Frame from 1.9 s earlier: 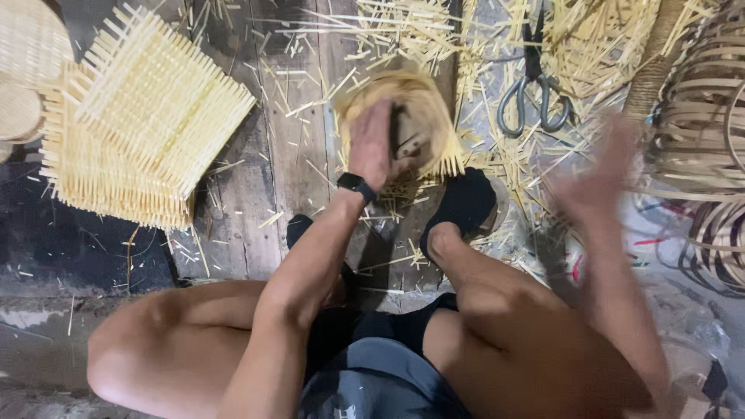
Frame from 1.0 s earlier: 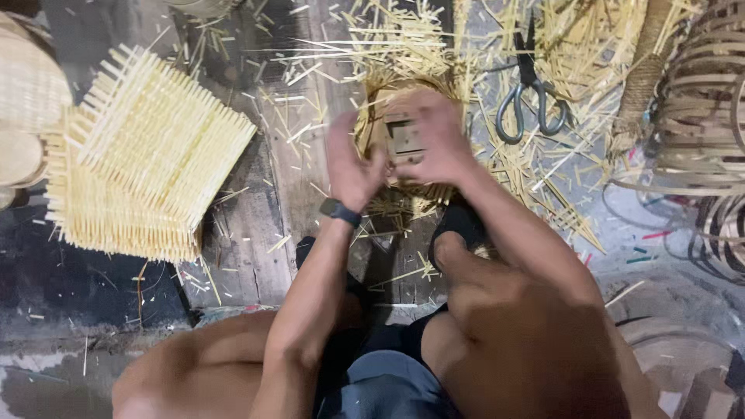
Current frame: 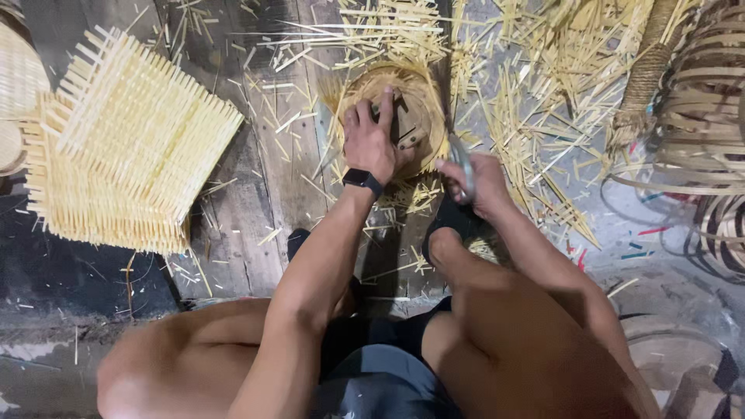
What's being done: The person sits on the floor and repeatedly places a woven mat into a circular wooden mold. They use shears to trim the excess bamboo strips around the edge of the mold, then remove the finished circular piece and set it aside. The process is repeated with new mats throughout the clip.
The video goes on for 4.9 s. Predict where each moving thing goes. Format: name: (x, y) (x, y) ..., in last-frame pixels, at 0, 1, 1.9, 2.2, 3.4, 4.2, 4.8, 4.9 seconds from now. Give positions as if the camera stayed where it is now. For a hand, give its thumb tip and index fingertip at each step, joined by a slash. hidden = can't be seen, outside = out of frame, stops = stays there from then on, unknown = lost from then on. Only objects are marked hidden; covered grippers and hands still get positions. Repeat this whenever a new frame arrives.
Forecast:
large metal shears: (456, 154) (469, 104) (474, 102) (466, 99) (466, 101) (469, 109) (476, 110) (469, 98)
round wooden mold with handle: (393, 119) (397, 120) (396, 124) (395, 126) (398, 126) (395, 127) (400, 133) (401, 134)
left hand: (410, 151)/(386, 85) (412, 153)/(393, 91) (404, 161)/(387, 88) (392, 154)/(403, 90) (396, 172)/(396, 94) (405, 159)/(378, 91) (387, 171)/(412, 100) (386, 171)/(418, 106)
right hand: (448, 157)/(454, 165) (479, 115)/(501, 106) (489, 116)/(503, 109) (478, 112)/(497, 111) (484, 114)/(500, 118) (483, 106)/(490, 103) (479, 108)/(497, 96) (477, 106)/(492, 96)

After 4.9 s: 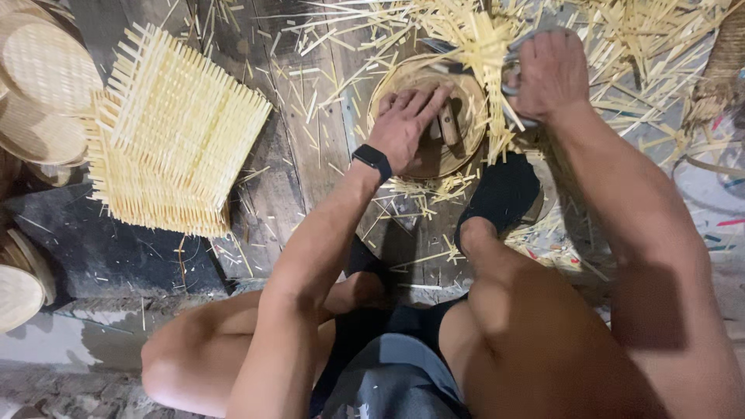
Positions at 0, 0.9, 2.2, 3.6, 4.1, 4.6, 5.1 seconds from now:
large metal shears: (508, 70) (474, 71) (618, 12) (593, 47) stops
round wooden mold with handle: (430, 118) (419, 118) (419, 113) (431, 129) (452, 136) (467, 124) (455, 121)
round woven bamboo tray: (480, 121) (474, 120) (466, 117) (433, 70) (452, 111) (468, 99) (460, 97)
left hand: (415, 158)/(447, 86) (432, 163)/(441, 109) (406, 99)/(372, 70) (388, 110)/(382, 105) (432, 125)/(433, 97) (416, 138)/(417, 110) (425, 117)/(429, 87)
right hand: (520, 78)/(537, 65) (511, 81)/(531, 75) (613, 33)/(636, 25) (484, 130)/(492, 124) (445, 134)/(458, 100) (482, 125)/(497, 85) (450, 113)/(469, 86)

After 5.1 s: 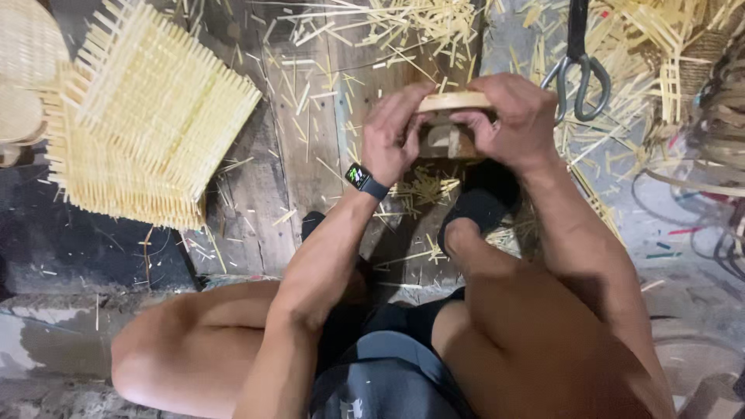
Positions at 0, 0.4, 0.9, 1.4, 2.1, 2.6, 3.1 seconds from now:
round wooden mold with handle: (452, 121) (459, 121) (445, 120) (453, 92) (443, 85) (431, 98) (524, 140)
round woven bamboo tray: (452, 101) (459, 108) (445, 101) (436, 67) (433, 44) (421, 53) (377, 96)
left hand: (422, 116)/(430, 85) (411, 132)/(417, 108) (428, 117)/(428, 82) (430, 103)/(418, 64) (395, 61)/(398, 53) (385, 43)/(386, 64) (307, 93)/(309, 95)
right hand: (447, 113)/(468, 88) (468, 123)/(484, 89) (445, 114)/(455, 88) (435, 116)/(484, 83) (425, 111)/(481, 82) (417, 136)/(470, 92) (569, 167)/(539, 127)

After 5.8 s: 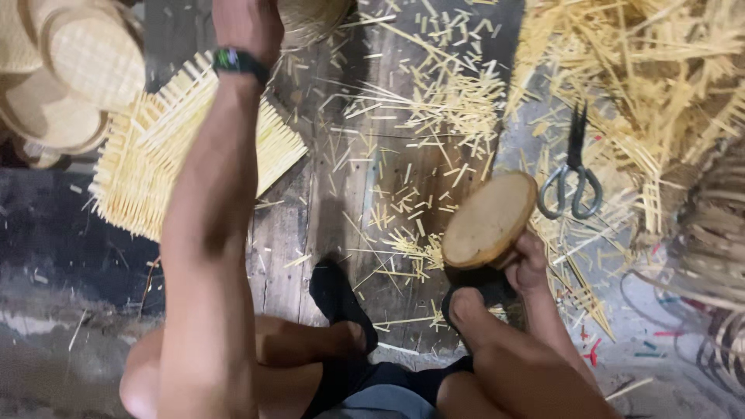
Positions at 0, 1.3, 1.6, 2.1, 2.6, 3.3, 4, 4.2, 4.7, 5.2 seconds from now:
round wooden mold with handle: (490, 220) (439, 158) hidden hidden hidden hidden hidden hidden hidden hidden
square woven bamboo mat: (221, 137) (245, 122) (435, 173) (427, 175) (430, 163) (426, 200) stops
thin bamboo hoop: hidden hidden hidden hidden hidden outside (449, 233) (432, 238) (414, 202) (421, 201)
left hand: (261, 1)/outside (252, 144)/(253, 154) (427, 236)/(442, 219) (377, 179)/(369, 176) (377, 178)/(358, 174) (355, 155)/(322, 141) (344, 178)/(365, 165) (345, 177)/(362, 189) (350, 165)/(361, 172) (370, 193)/(364, 182)
right hand: (523, 236)/(501, 221) (517, 192)/(507, 190) (519, 196)/(502, 186) (477, 195)/(484, 190) (475, 187)/(487, 182) outside (603, 201)/(563, 193) (524, 174)/(511, 210) (485, 194)/(488, 184) (476, 197)/(482, 192)

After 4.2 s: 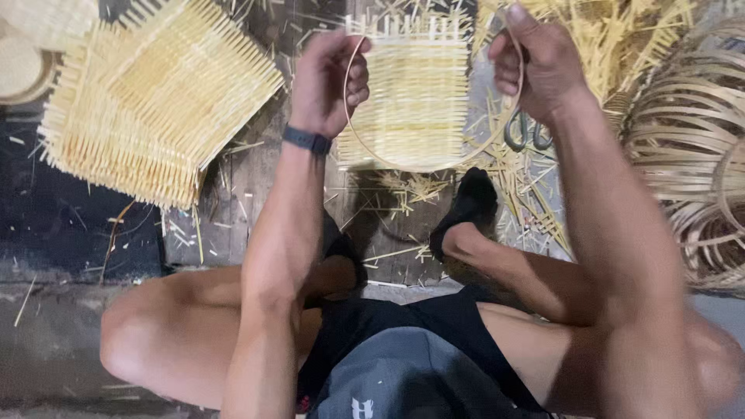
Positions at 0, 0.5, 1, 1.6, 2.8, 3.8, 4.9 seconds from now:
square woven bamboo mat: (405, 95) (405, 95) (405, 95) (405, 95) (412, 101) (399, 109) (420, 115)
thin bamboo hoop: (433, 87) (397, 88) (393, 109) (397, 113) (407, 103) (398, 111) (422, 116)
left hand: (339, 32)/(356, 49) (326, 56)/(338, 64) (341, 104)/(333, 93) (345, 105)/(336, 100) (387, 64)/(378, 68) (391, 51)/(373, 54) (381, 73)/(357, 51)
right hand: (519, 6)/(502, 56) (464, 73)/(466, 65) (445, 103)/(449, 97) (448, 105)/(452, 102) (365, 167)/(372, 127) (417, 33)/(412, 51) unknown

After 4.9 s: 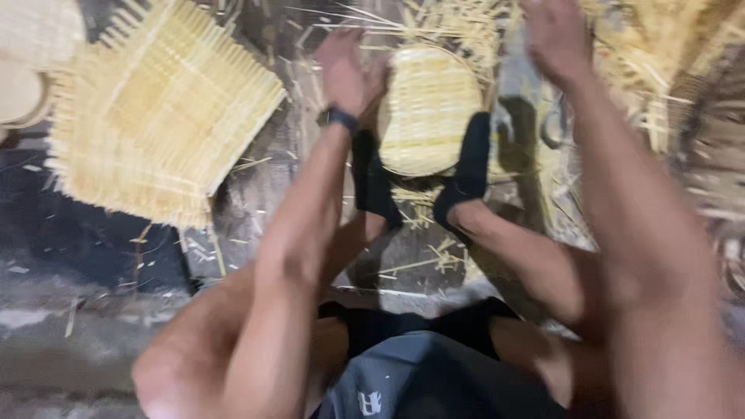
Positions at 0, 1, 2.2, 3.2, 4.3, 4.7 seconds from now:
large metal shears: (555, 86) (555, 86) (555, 86) (510, 146) (493, 108) (496, 111)
round wooden mold with handle: hidden (426, 83) (433, 107) (425, 113) (435, 112) (439, 119)
square woven bamboo mat: (428, 111) (444, 111) (462, 132) (439, 168) (472, 150) (464, 158)
left hand: (382, 63)/(354, 38) (410, 141)/(425, 121) (429, 119)/(387, 85) (412, 135)/(440, 95) (461, 144)/(440, 88) (454, 155)/(451, 94)

